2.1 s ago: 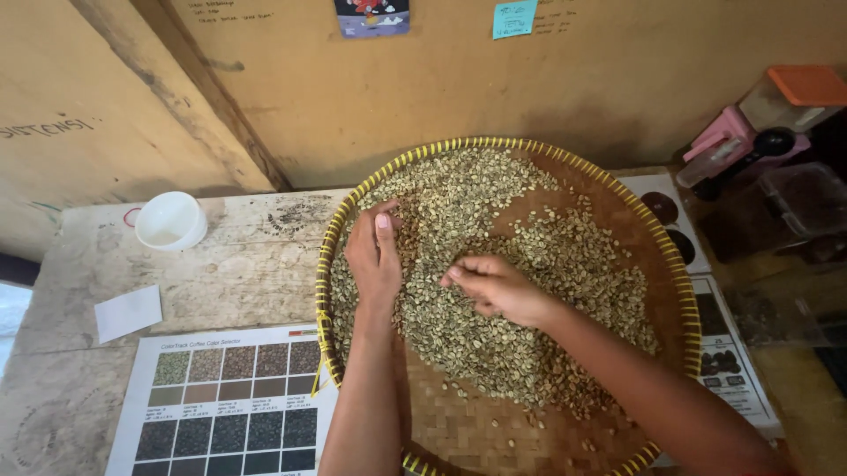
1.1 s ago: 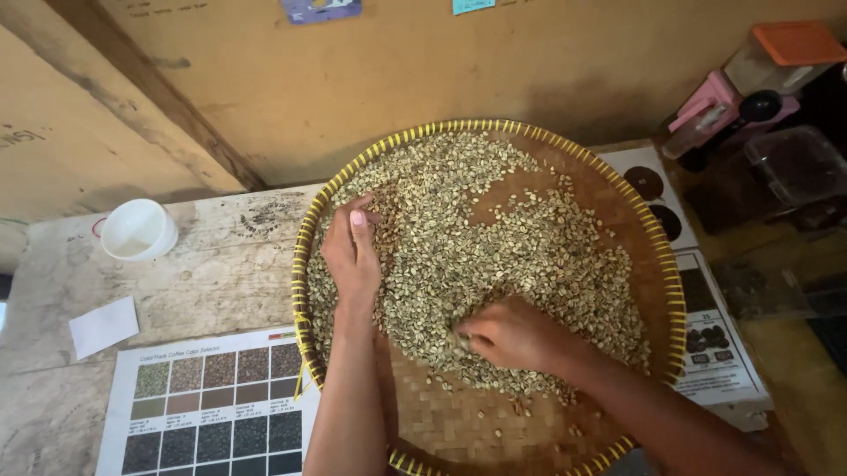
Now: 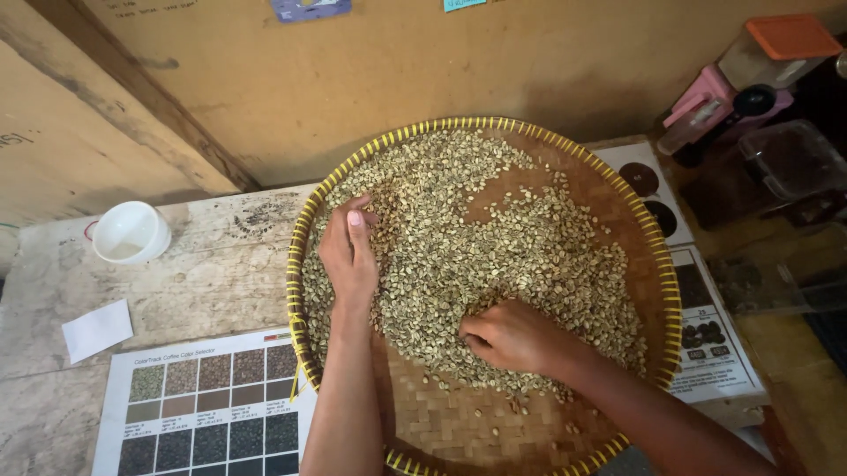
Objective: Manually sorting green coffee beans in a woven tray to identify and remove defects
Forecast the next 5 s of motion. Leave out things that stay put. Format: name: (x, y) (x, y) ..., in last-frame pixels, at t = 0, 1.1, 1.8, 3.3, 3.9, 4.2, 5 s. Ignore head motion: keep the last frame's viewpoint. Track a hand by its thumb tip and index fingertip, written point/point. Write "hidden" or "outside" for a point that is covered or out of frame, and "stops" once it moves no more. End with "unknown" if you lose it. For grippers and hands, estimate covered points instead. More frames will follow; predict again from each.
left hand: (349, 213)/(369, 198) (351, 218)/(366, 201) (351, 221)/(367, 205) (388, 220)/(397, 207) (537, 295)/(540, 279) (531, 306)/(539, 282) (400, 223)/(373, 203)
right hand: (475, 340)/(472, 343) (722, 231)/(733, 258) (532, 381)/(524, 375) (491, 347)/(478, 317) (541, 258)/(524, 238) (570, 241)/(555, 228) (611, 297)/(621, 263)

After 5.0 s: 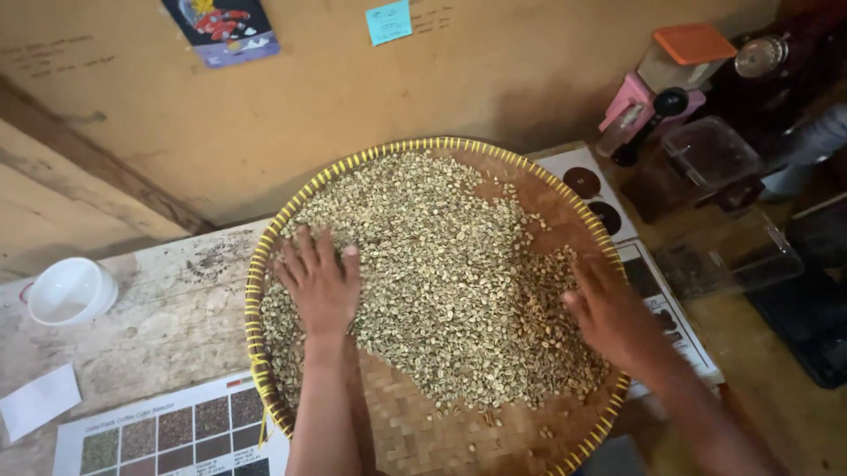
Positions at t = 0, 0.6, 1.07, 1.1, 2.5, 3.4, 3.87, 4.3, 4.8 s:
left hand: (354, 247)/(326, 230) (373, 247)/(376, 231) (345, 238)/(342, 219) (346, 237)/(342, 219) (400, 257)/(395, 230) (468, 286)/(480, 272) (402, 255)/(411, 239) stops
right hand: (563, 295)/(569, 262) (483, 230)/(472, 204) (388, 187)/(372, 171) (382, 188)/(366, 174) (449, 371)/(431, 349) (494, 289)/(483, 279) (483, 308)/(476, 300) (482, 314)/(477, 314) (493, 350)/(479, 324)

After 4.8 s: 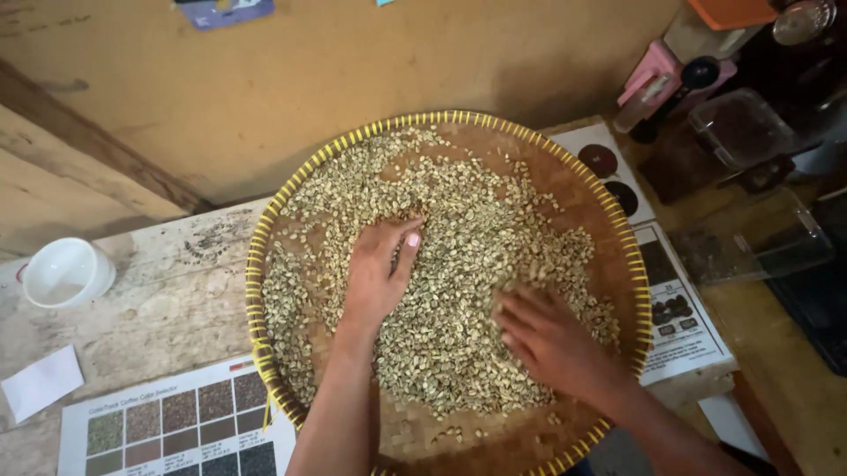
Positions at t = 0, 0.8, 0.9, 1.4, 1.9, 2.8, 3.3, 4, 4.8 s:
left hand: (415, 238)/(420, 223) (437, 281)/(442, 261) (412, 266)/(420, 245) (398, 245)/(398, 230) (400, 239)/(398, 223) (392, 232)/(390, 215) stops
right hand: (504, 337)/(490, 310) (524, 323)/(517, 309) (505, 340)/(494, 316) (488, 287)/(487, 290) (470, 274)/(473, 275) (443, 282)/(436, 285) (443, 285)/(439, 284) (443, 274)/(437, 273) (428, 261)/(426, 256)

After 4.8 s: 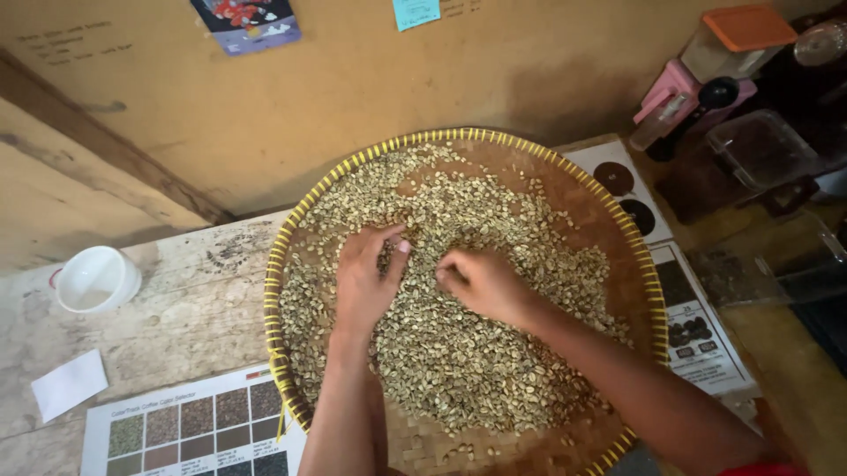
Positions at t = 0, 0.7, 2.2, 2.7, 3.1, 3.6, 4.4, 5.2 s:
left hand: (408, 244)/(406, 227) (406, 243)/(406, 227) (400, 246)/(398, 230) (399, 243)/(399, 229) (400, 245)/(398, 229) (401, 240)/(405, 227) (404, 247)/(406, 233) (541, 333)/(549, 302)
right hand: (442, 276)/(441, 271) (469, 266)/(465, 275) (436, 227)/(433, 229) (430, 235)/(433, 232) (457, 213)/(446, 221) (487, 258)/(489, 285) (762, 229)/(791, 275) (530, 363)/(523, 354)

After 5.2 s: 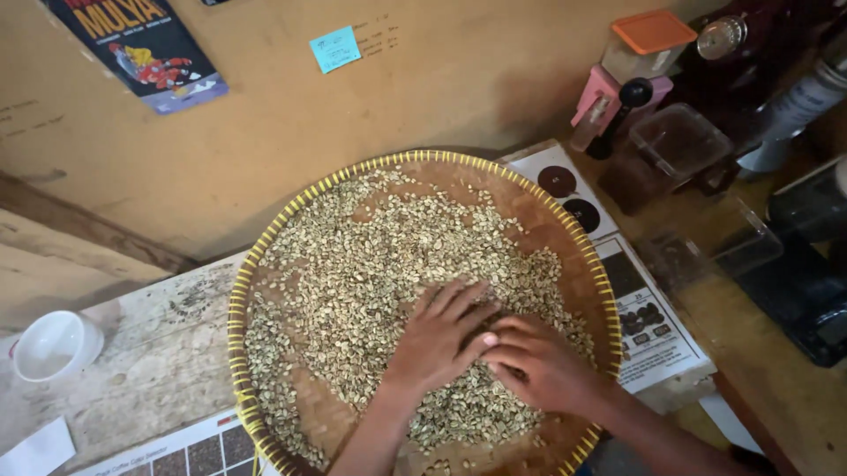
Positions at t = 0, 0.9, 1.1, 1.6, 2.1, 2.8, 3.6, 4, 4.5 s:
left hand: (490, 336)/(500, 305) (363, 276)/(358, 257) (356, 276)/(348, 254) (354, 271)/(350, 252) (355, 270)/(353, 254) (356, 270)/(352, 252) (538, 375)/(526, 345) (431, 328)/(436, 301) (416, 302)/(418, 289)
right hand: (489, 367)/(482, 358) (464, 444)/(435, 424) (481, 379)/(468, 360) (476, 358)/(451, 344) outside (415, 448)/(389, 441) (542, 309)/(528, 296) (512, 331)/(510, 291) (510, 325)/(505, 295)

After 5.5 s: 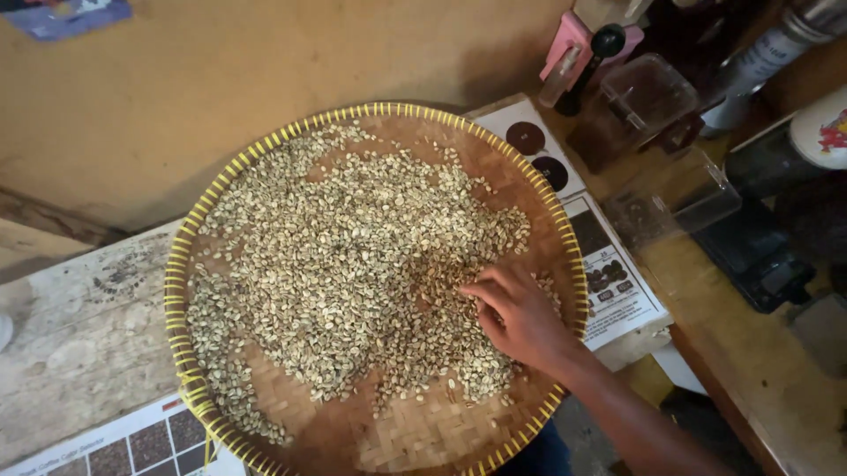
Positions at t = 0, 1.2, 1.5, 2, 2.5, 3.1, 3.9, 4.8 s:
right hand: (482, 300)/(463, 292) (471, 411)/(464, 407) (495, 341)/(485, 335) (528, 349)/(517, 344) (502, 310)/(493, 310) (488, 311)/(478, 303) (396, 394)/(372, 375) (313, 306)/(304, 265)

